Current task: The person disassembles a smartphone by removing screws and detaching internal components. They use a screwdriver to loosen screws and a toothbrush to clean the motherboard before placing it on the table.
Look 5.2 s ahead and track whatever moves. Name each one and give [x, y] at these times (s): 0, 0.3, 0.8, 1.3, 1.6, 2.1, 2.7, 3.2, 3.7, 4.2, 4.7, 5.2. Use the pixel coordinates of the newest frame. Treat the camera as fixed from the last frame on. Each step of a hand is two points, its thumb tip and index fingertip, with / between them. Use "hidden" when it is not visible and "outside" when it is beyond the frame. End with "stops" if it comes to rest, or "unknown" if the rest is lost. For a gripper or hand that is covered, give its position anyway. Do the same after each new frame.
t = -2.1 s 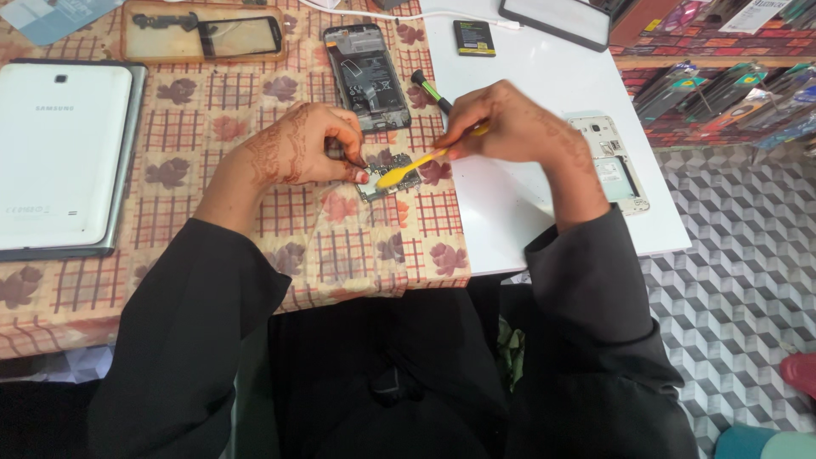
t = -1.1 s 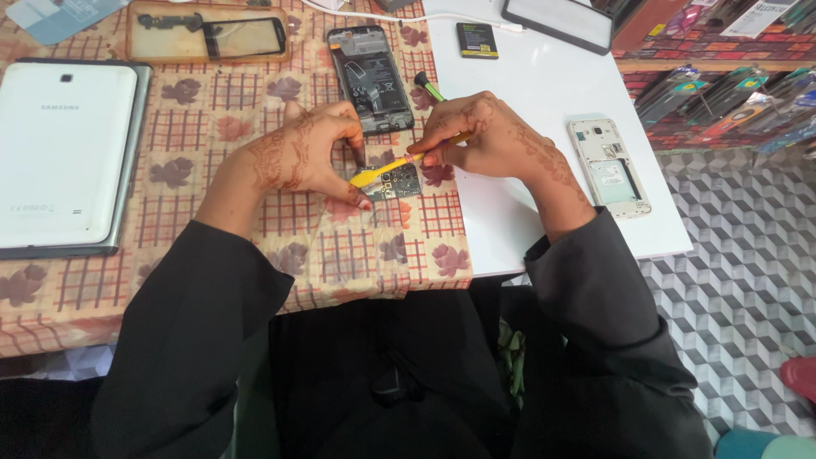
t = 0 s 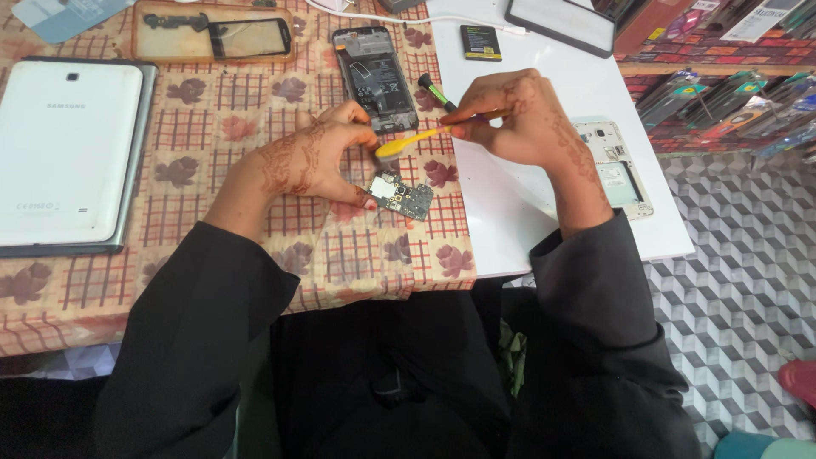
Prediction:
yellow and purple toothbrush: [446, 128] [443, 138] [459, 145] [427, 146] [461, 142] [444, 145] [462, 134] [449, 165] [462, 142] [478, 130] [479, 107] [481, 83]
phone motherboard: [400, 196] [399, 195] [399, 193] [400, 182] [399, 182] [401, 179] [398, 176] [398, 174] [398, 174] [397, 173] [399, 173] [391, 189]
left hand: [372, 217]/[373, 148] [368, 218]/[381, 154] [371, 216]/[375, 157] [374, 210]/[367, 155] [373, 209]/[366, 153] [373, 208]/[363, 159] [374, 207]/[362, 162] [374, 209]/[360, 162] [374, 204]/[360, 163] [377, 204]/[359, 164] [380, 203]/[369, 162] [366, 225]/[368, 170]
right hand: [455, 130]/[445, 116] [454, 139]/[441, 126] [468, 149]/[462, 137] [436, 153]/[426, 139] [470, 146]/[464, 133] [447, 153]/[442, 137] [476, 137]/[464, 126] [459, 169]/[447, 154] [471, 146]/[463, 130] [488, 138]/[480, 123] [483, 113]/[479, 99] [485, 89]/[489, 73]

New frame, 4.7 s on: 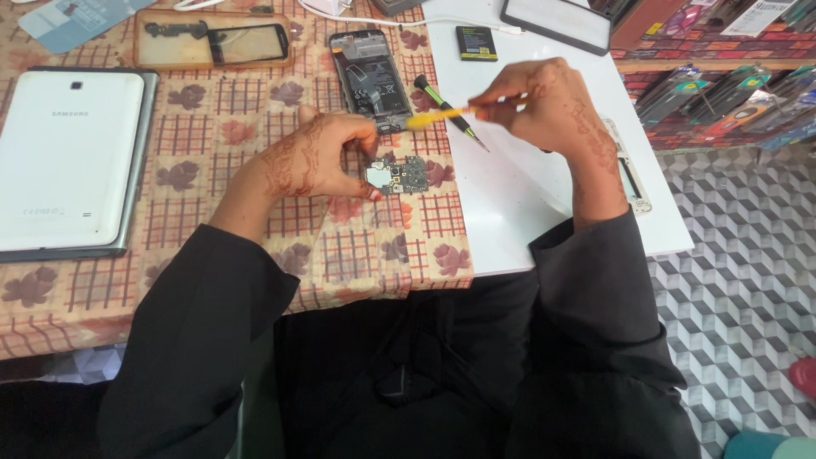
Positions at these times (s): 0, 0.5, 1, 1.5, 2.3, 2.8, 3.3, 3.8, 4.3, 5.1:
yellow and purple toothbrush: [474, 107] [476, 83] [476, 157] [441, 166] [406, 179] [446, 143] [460, 136] [450, 138] [419, 152] [453, 146]
phone motherboard: [396, 175] [388, 190] [391, 189] [393, 191] [392, 196] [397, 190] [394, 186] [393, 186] [394, 189] [401, 192]
left hand: [378, 205]/[366, 164] [364, 227]/[366, 172] [372, 218]/[373, 171] [369, 217]/[358, 179] [369, 192]/[364, 181] [370, 214]/[366, 180] [377, 223]/[364, 170] [371, 216]/[366, 167] [372, 218]/[365, 168] [373, 218]/[361, 176]
right hand: [479, 113]/[475, 99] [480, 89]/[483, 73] [484, 164]/[477, 152] [449, 173]/[442, 157] [415, 187]/[400, 172] [452, 144]/[444, 131] [466, 136]/[464, 126] [456, 141]/[448, 128] [428, 159]/[415, 144] [463, 148]/[455, 134]

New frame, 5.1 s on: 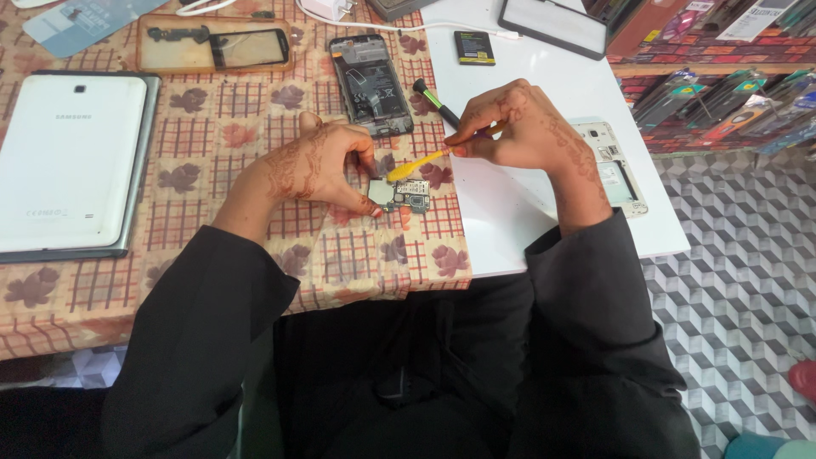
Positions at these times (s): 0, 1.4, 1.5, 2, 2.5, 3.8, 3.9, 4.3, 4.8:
yellow and purple toothbrush: [450, 149] [489, 156] [484, 145] [486, 111] stops
phone motherboard: [399, 195] [398, 192] [398, 191] [387, 118] [334, 52] [382, 136] [382, 142] [380, 157] [380, 157]
opened black smartphone: [371, 85] [371, 85] [371, 85] [371, 85] [373, 96] [388, 207] stops
left hand: [371, 220]/[360, 179] [373, 217]/[363, 171] [372, 216]/[361, 171] [373, 144]/[357, 102] [316, 69]/[288, 61] [358, 130]/[354, 130] [359, 139]/[354, 124] [362, 154]/[346, 137] [364, 157]/[344, 133]
right hand: [460, 151]/[452, 138] [490, 159]/[485, 147] [491, 147]/[489, 135] [472, 98]/[480, 82] [401, 180]/[391, 143] [406, 132]/[395, 107] [409, 141]/[398, 120] [403, 153]/[397, 135] [408, 157]/[400, 141]

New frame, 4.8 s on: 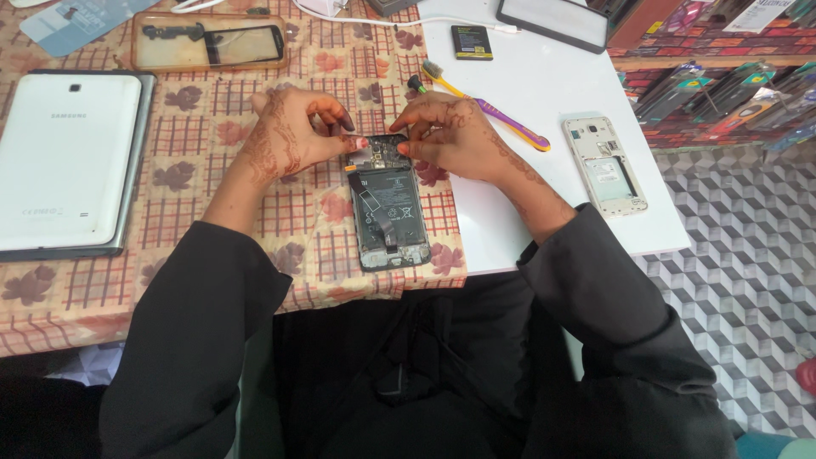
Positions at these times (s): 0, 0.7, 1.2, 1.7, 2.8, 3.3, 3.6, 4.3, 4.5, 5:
phone motherboard: [379, 153] [380, 155] [379, 155] [374, 153] [374, 153] [397, 175] [405, 153] [401, 131] stops
opened black smartphone: [388, 203] [388, 203] [388, 203] [388, 203] [388, 208] [410, 222] [447, 193] [432, 175] [432, 170] [430, 165]
left hand: [363, 153]/[343, 129] [370, 155]/[346, 125] [372, 156]/[353, 138] [338, 126]/[334, 121] [323, 146]/[332, 135] [297, 107]/[303, 100] [382, 183]/[399, 100] [390, 151]/[400, 142] [382, 158]/[389, 136] [378, 156]/[374, 152]
right hand: [407, 153]/[399, 137] [406, 124]/[410, 103] [390, 155]/[395, 140] [384, 180]/[344, 172] [394, 299]/[352, 220] [433, 279]/[409, 248] [490, 248]/[485, 211] [485, 207]/[484, 184] [453, 187]/[459, 159] [426, 174]/[414, 157]

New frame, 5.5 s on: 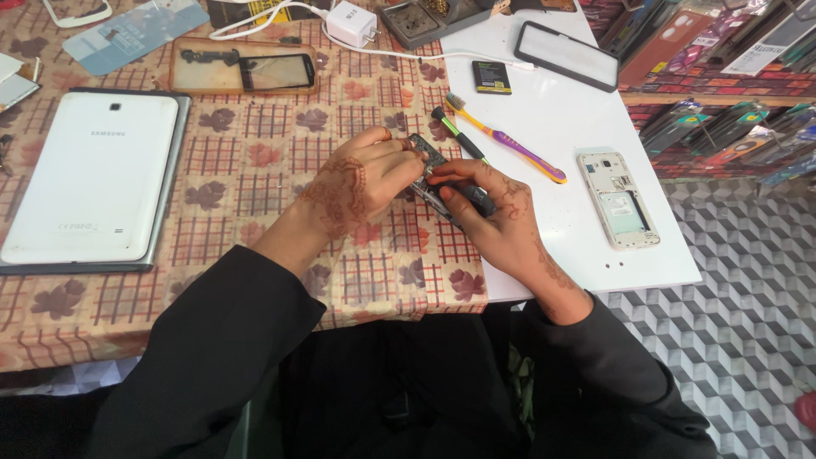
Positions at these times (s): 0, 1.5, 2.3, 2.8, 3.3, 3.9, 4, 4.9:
phone motherboard: [425, 157] [424, 161] [414, 152] [412, 150] [386, 139] [382, 143] [383, 141] [393, 159]
opened black smartphone: [451, 189] [444, 192] [435, 179] [431, 175] [406, 180] [413, 184] [414, 183] [402, 205]
left hand: [406, 177]/[414, 171] [395, 193]/[415, 187] [405, 191]/[416, 188] [399, 190]/[413, 186] [358, 139]/[368, 116] [358, 135]/[361, 118] [362, 135]/[360, 119] [373, 154]/[379, 137]
right hand: [444, 191]/[438, 172] [437, 206]/[446, 177] [431, 217]/[425, 184] [427, 213]/[421, 181] [412, 186]/[400, 164] [360, 219]/[373, 182] [363, 222]/[376, 188] [402, 180]/[389, 163]

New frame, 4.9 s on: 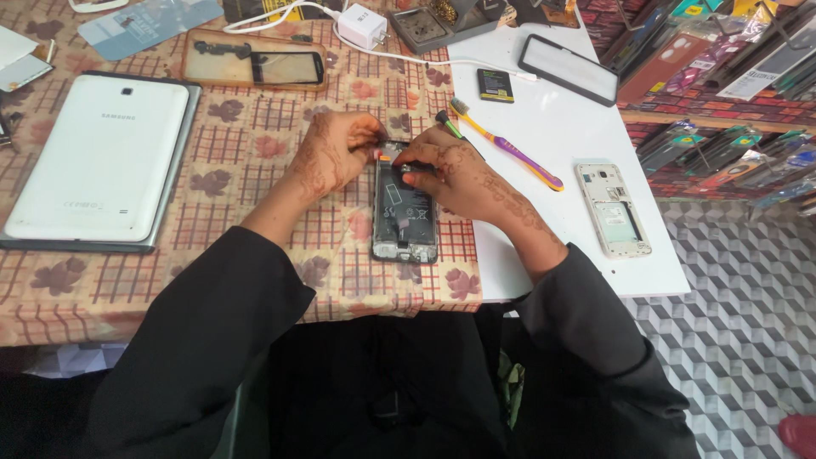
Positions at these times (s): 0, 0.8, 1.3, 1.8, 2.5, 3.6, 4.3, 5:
green and black screwdriver: [451, 128] [451, 128] [451, 128] [451, 128] [451, 128] [452, 137] [440, 108] [393, 138]
left hand: [375, 153]/[383, 137] [371, 155]/[383, 137] [365, 154]/[373, 141] [366, 155]/[370, 139] [379, 164]/[373, 136] [379, 172]/[377, 140] [320, 125]/[325, 106] [321, 136]/[327, 125]
right hand: [404, 181]/[392, 163] [389, 188]/[382, 159] [402, 155]/[390, 130] [379, 208]/[382, 147] [376, 209]/[382, 145] [436, 124]/[443, 101] [440, 117]/[481, 63] [399, 142]/[427, 125]

